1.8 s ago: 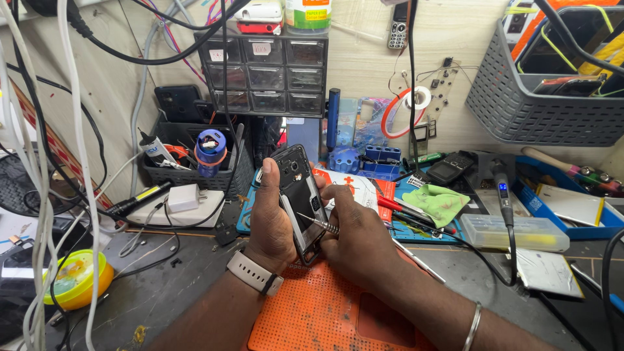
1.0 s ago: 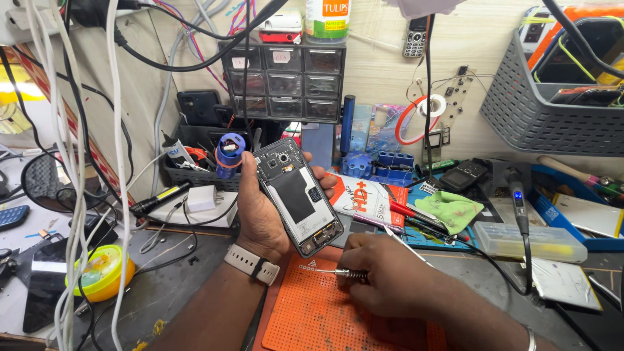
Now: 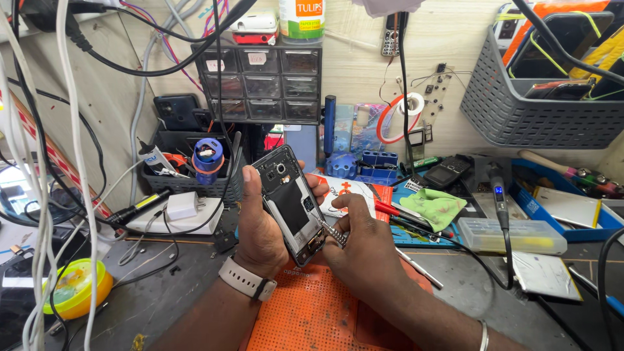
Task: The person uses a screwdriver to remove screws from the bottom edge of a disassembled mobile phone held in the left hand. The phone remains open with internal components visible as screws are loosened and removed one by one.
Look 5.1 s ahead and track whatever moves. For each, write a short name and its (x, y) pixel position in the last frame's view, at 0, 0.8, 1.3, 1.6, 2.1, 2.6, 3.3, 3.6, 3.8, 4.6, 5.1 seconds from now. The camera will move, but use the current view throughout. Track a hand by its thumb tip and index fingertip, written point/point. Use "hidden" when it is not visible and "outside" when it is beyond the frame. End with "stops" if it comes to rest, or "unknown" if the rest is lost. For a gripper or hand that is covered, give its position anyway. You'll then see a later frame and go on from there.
opened black smartphone: (292, 205) (299, 207) (291, 206) (291, 206) (287, 205) (278, 201) (306, 218) (307, 219) (309, 220) (306, 219) (293, 213)
silver precision screwdriver: (335, 235) (331, 234) (331, 230) (329, 229) (336, 226) (349, 237) (336, 255) (335, 258) (334, 261) (344, 261) (379, 234)
small phone bottom cover plate: (313, 249) hidden hidden hidden (312, 247) (308, 238) (317, 266) (316, 268) (318, 269) (318, 267) (312, 256)
left hand: (239, 171)/(298, 165) (252, 177)/(301, 169) (247, 176)/(292, 166) (251, 177)/(294, 167) (237, 171)/(290, 165) (213, 163)/(282, 159) (260, 164)/(319, 180) (266, 165)/(322, 182) (269, 166)/(324, 183) (265, 164)/(321, 179) (244, 159)/(308, 173)
right hand: (330, 240)/(337, 207) (328, 239)/(337, 206) (325, 235)/(336, 202) (325, 236)/(335, 206) (334, 235)/(338, 207) (345, 253)/(341, 254) (328, 282)/(328, 253) (327, 284)/(324, 251) (331, 283)/(328, 255) (332, 280)/(336, 256) (367, 217)/(353, 201)

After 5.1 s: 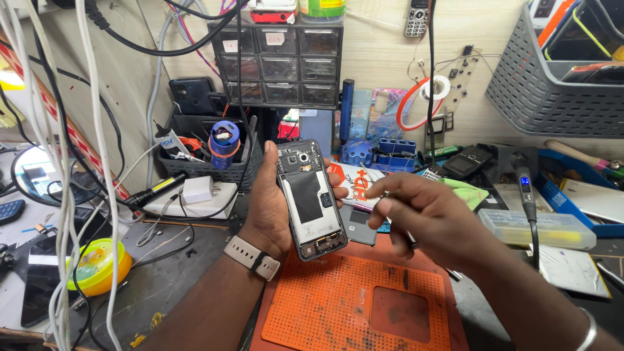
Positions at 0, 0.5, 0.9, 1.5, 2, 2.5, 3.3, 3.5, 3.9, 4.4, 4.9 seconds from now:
opened black smartphone: (309, 199) (305, 195) (308, 198) (309, 199) (317, 203) (312, 204) (317, 207) (323, 210) (326, 211) (320, 206) (313, 202)
silver precision screwdriver: (398, 222) (402, 190) (383, 198) (379, 201) (372, 208) (381, 201) (369, 211) (368, 213) (365, 221) (375, 209) (370, 215)
small phone bottom cover plate: (328, 243) (327, 243) (328, 247) (328, 247) (329, 252) (323, 251) (327, 254) (327, 258) (326, 258) (330, 253) (325, 246)
left hand: (261, 142)/(326, 158) (253, 142)/(323, 154) (255, 145)/(329, 155) (258, 145)/(331, 158) (270, 147)/(340, 163) (274, 147)/(334, 167) (281, 151)/(337, 171) (293, 153)/(344, 173) (297, 156)/(346, 175) (285, 148)/(336, 170) (276, 144)/(326, 162)
right hand: (386, 204)/(371, 189) (392, 190)/(373, 200) (373, 202)/(367, 204) (366, 209)/(363, 205) (359, 216)/(357, 218) (365, 208)/(363, 209) (353, 223)/(354, 220) (351, 220)/(351, 225) (352, 226)/(355, 231) (367, 210)/(363, 218) (352, 239)/(355, 222)

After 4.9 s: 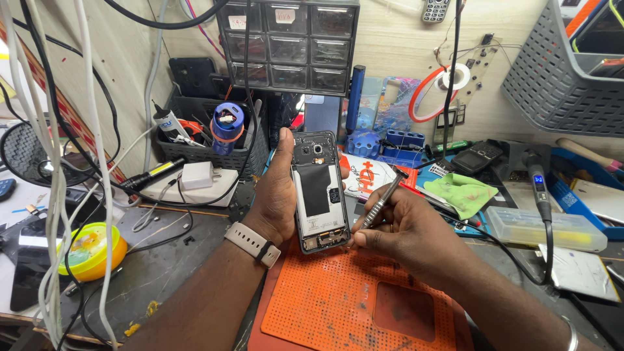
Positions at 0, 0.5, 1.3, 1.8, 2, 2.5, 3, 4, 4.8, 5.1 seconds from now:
opened black smartphone: (319, 191) (319, 191) (326, 197) (335, 195) (336, 197) (331, 198) (318, 189) (325, 194) (316, 187) (316, 185)
silver precision screwdriver: (378, 207) (382, 221) (338, 252) (337, 255) (342, 254) (370, 243) (393, 225) (361, 232) (376, 219) (388, 211)
small phone bottom cover plate: (330, 238) (330, 239) hidden hidden hidden hidden (387, 255) hidden (378, 252) (378, 252)
left hand: (282, 128)/(334, 149) (283, 130)/(334, 151) (290, 135)/(341, 162) (307, 140)/(352, 163) (308, 139)/(353, 165) (294, 135)/(347, 160) (269, 128)/(330, 146) (285, 136)/(336, 152) (262, 130)/(325, 146) (260, 128)/(328, 143)
right hand: (359, 232)/(362, 214) (361, 237)/(360, 232) (333, 269)/(341, 247) (336, 266)/(344, 249) (338, 271)/(349, 251) (367, 243)/(360, 225) (376, 240)/(376, 237) (361, 242)/(362, 234) (357, 231)/(362, 227) (362, 222)/(362, 235)

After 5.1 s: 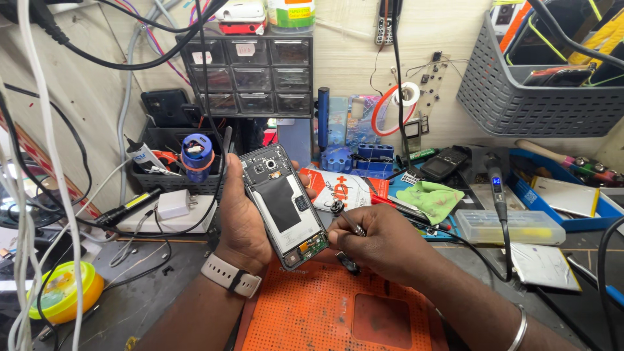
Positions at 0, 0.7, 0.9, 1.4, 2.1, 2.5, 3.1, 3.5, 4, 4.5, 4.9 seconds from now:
opened black smartphone: (283, 206) (280, 204) (280, 205) (288, 213) (286, 218) (287, 220) (285, 214) stops
silver precision screwdriver: (353, 224) (357, 227) (357, 227) (330, 264) (322, 281) (319, 284) (334, 270) (331, 264) stops
left hand: (223, 157)/(291, 165) (215, 156)/(292, 161) (216, 156)/(292, 162) (236, 159)/(293, 173) (240, 162)/(292, 178) (243, 165)/(293, 178) (235, 157)/(290, 171) (240, 157)/(296, 170) stops
right hand: (329, 237)/(332, 249) (331, 239)/(331, 249) (333, 241)/(333, 250) (329, 259)/(318, 240) (333, 265)/(316, 245) (331, 266)/(315, 247) (318, 272)/(321, 258) (322, 266)/(318, 254) (327, 267)/(316, 255) (332, 267)/(324, 258) (329, 266)/(322, 255)

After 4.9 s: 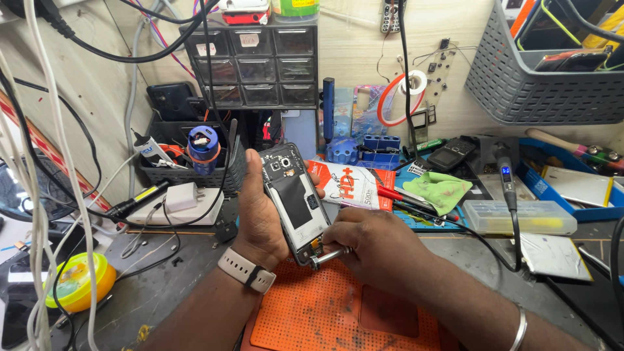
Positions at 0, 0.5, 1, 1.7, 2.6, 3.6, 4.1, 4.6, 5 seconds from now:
opened black smartphone: (295, 204) (296, 202) (296, 202) (286, 192) (294, 192) (288, 189) (291, 193) (286, 194) (294, 204)
silver precision screwdriver: (336, 254) (338, 253) (335, 258) (344, 234) (350, 216) (345, 222) (346, 222) (340, 237) (354, 212)
left hand: (244, 151)/(304, 162) (246, 151)/(304, 162) (246, 153)/(302, 162) (230, 162)/(294, 149) (247, 171)/(301, 151) (235, 170)/(292, 149) (240, 167)/(297, 150) (229, 151)/(294, 154) (237, 152)/(304, 161)
right hand: (336, 256)/(329, 245) (337, 256)/(328, 243) (334, 259)/(327, 248) (325, 243)/(335, 239) (323, 236)/(325, 235) (317, 239)/(319, 241) (319, 244)/(326, 244) (323, 243)/(327, 225) (326, 238)/(335, 224)

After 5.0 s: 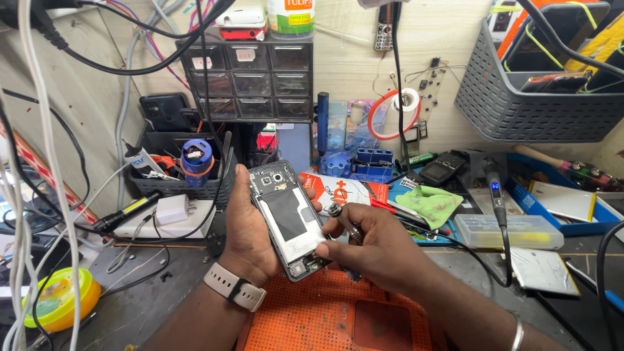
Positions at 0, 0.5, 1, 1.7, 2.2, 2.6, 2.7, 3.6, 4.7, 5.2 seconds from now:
silver precision screwdriver: (349, 228) (349, 241) (388, 210) (374, 220) (385, 209) (360, 248) (360, 249) hidden (371, 263) (371, 263)
left hand: (234, 166)/(300, 176) (233, 165)/(296, 176) (217, 163)/(284, 171) (220, 174)/(282, 180) (233, 187)/(281, 185) (246, 172)/(282, 188) (251, 174)/(283, 187) (251, 179)/(278, 187) (247, 179)/(275, 185) (241, 184)/(273, 184)
right hand: (321, 255)/(330, 240) (330, 253)/(332, 245) (394, 179)/(370, 219) (368, 209)/(347, 224) (386, 193)/(364, 211) (351, 258)/(365, 250) (350, 260)/(365, 250) (339, 266)/(352, 263) (418, 215)/(419, 214) (398, 200)/(404, 192)

